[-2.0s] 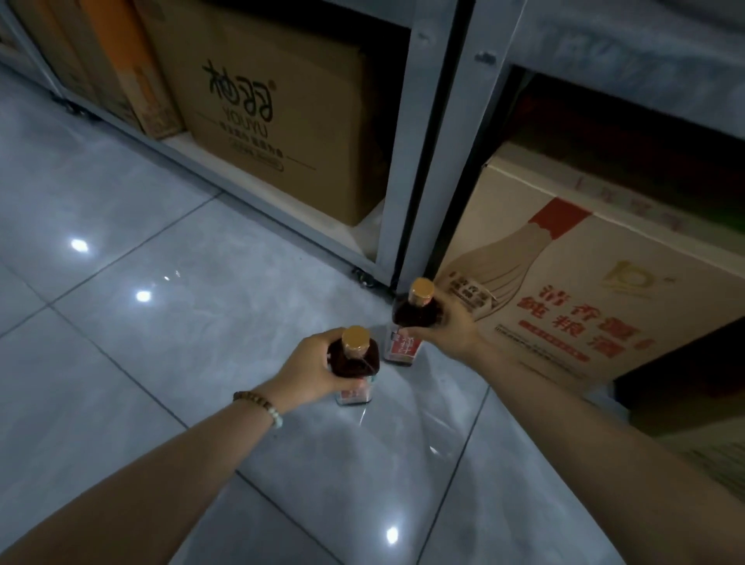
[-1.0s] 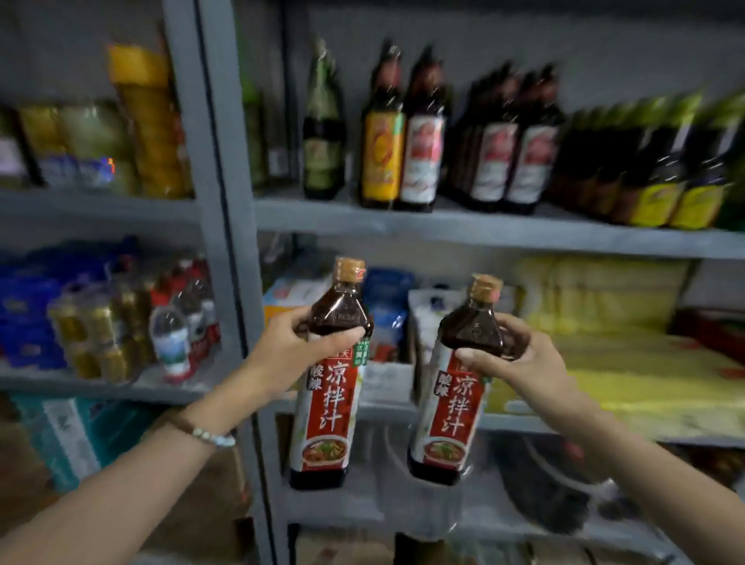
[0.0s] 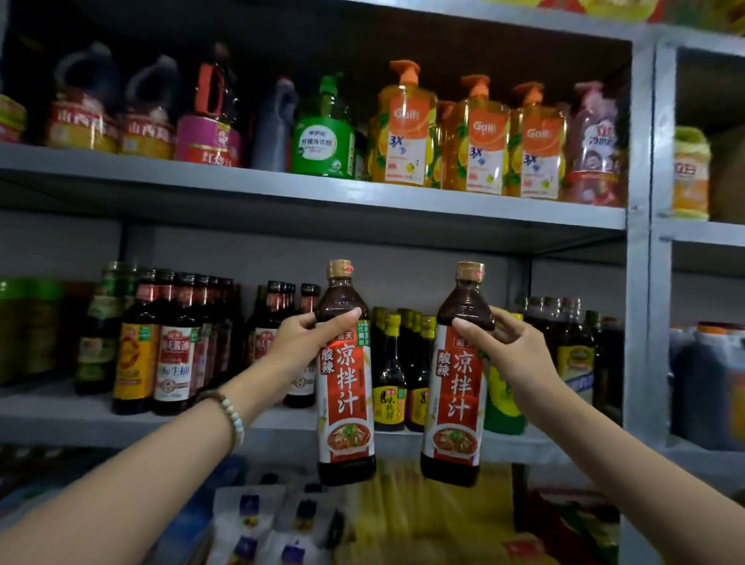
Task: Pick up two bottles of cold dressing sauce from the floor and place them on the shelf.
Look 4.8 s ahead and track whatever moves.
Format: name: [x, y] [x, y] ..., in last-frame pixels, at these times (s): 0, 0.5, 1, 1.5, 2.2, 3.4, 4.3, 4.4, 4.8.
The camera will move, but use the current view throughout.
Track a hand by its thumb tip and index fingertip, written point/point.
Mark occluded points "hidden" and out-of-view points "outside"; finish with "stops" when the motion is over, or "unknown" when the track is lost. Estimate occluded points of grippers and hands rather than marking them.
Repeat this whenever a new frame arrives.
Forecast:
red-labeled cold dressing sauce bottle: [345, 379] [335, 346] [329, 363] [299, 359] stops
red-labeled cold dressing sauce bottle: [459, 379] [405, 345] [388, 348] [349, 352] [352, 365] [354, 353] [355, 341] stops
left hand: [356, 316]/[349, 328] [348, 304]/[342, 311] [343, 324]/[338, 328] [309, 322]/[308, 324] [311, 342]/[287, 308] [363, 370]/[333, 325] [361, 356]/[338, 329] stops
right hand: [459, 328]/[462, 310] [406, 305]/[412, 293] [388, 311]/[395, 301] [348, 316]/[356, 307] [348, 328]/[360, 316] [355, 325]/[349, 289] [353, 298]/[351, 296] stops

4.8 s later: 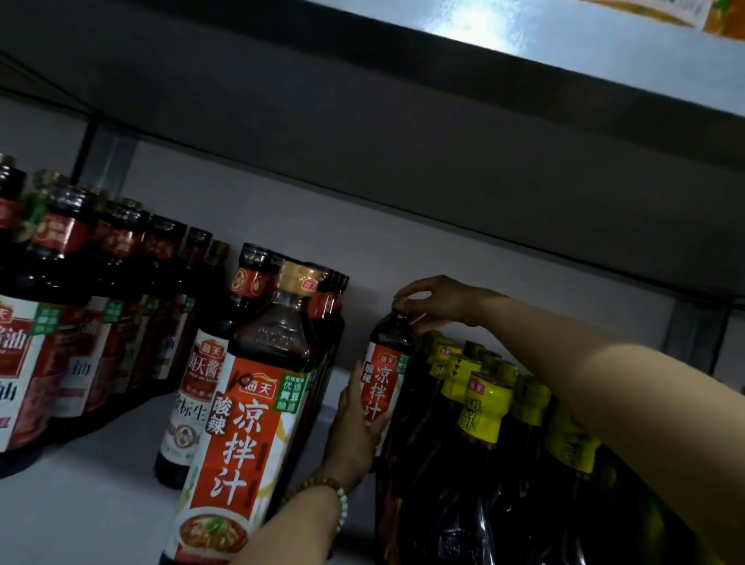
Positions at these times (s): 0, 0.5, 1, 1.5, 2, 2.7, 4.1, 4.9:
red-labeled cold dressing sauce bottle: [248, 422] [248, 422] [248, 422] [248, 422] [262, 428] [368, 419] [377, 401] [369, 436]
red-labeled cold dressing sauce bottle: [383, 384] [383, 380] [391, 372] [380, 421] [380, 421] hidden hidden hidden
left hand: [385, 412]/[361, 361] [387, 408]/[365, 368] [406, 378]/[392, 359] [248, 407]/[211, 320] [271, 516]/[238, 358] [375, 463]/[352, 364] [387, 449]/[360, 362] outside/[157, 500]
right hand: [394, 305]/[394, 303] [395, 304]/[396, 299] [430, 265]/[419, 254] [315, 300]/[329, 246] [289, 356]/[301, 268] [392, 358]/[395, 302] [406, 336]/[409, 291] outside/[391, 428]

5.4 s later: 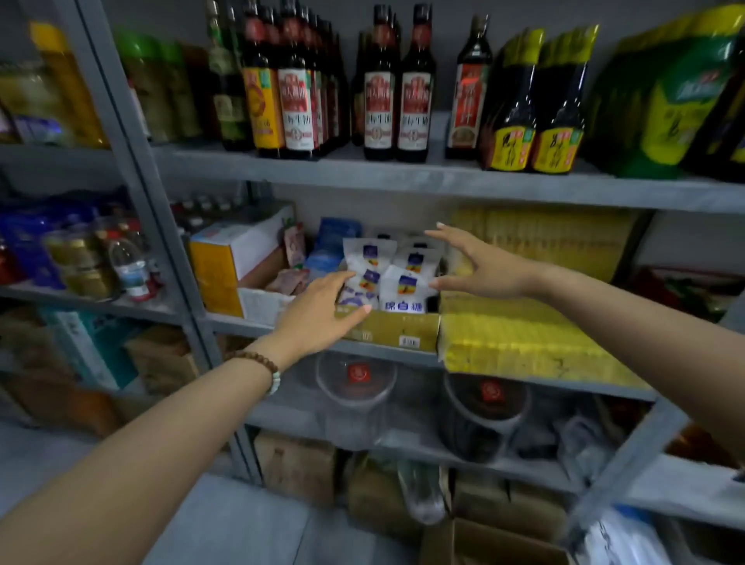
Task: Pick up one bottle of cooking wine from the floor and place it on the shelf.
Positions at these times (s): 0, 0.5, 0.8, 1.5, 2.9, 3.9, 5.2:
yellow-and-blue-labeled cooking wine bottle: hidden outside outside outside [479, 214] outside outside
left hand: [371, 302]/[355, 267] [321, 449]/[319, 416] [320, 526]/[317, 498] outside [506, 205]/[506, 200] outside/[695, 2] outside
right hand: [426, 283]/[423, 230] [377, 466]/[393, 427] [374, 563]/[391, 540] outside [463, 266]/[486, 237] [648, 64]/[598, 84] outside

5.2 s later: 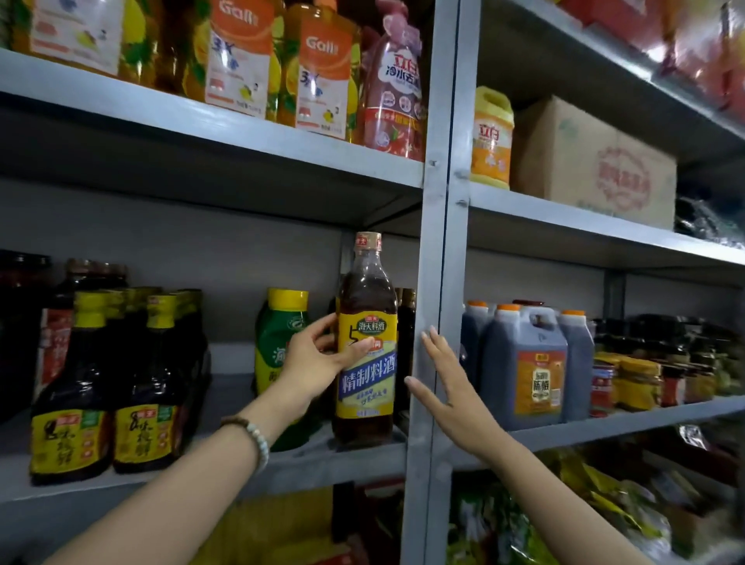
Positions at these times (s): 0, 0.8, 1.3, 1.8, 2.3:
yellow-and-blue-labeled cooking wine bottle: [365, 346] [379, 363] [390, 362] stops
left hand: [373, 343]/[345, 310] [387, 358]/[356, 332] [401, 383]/[364, 328] [397, 409]/[364, 334] [364, 392]/[342, 347]
right hand: [408, 379]/[422, 327] [397, 390]/[420, 333] [397, 390]/[420, 333] [392, 392]/[421, 334] [387, 399]/[420, 333]

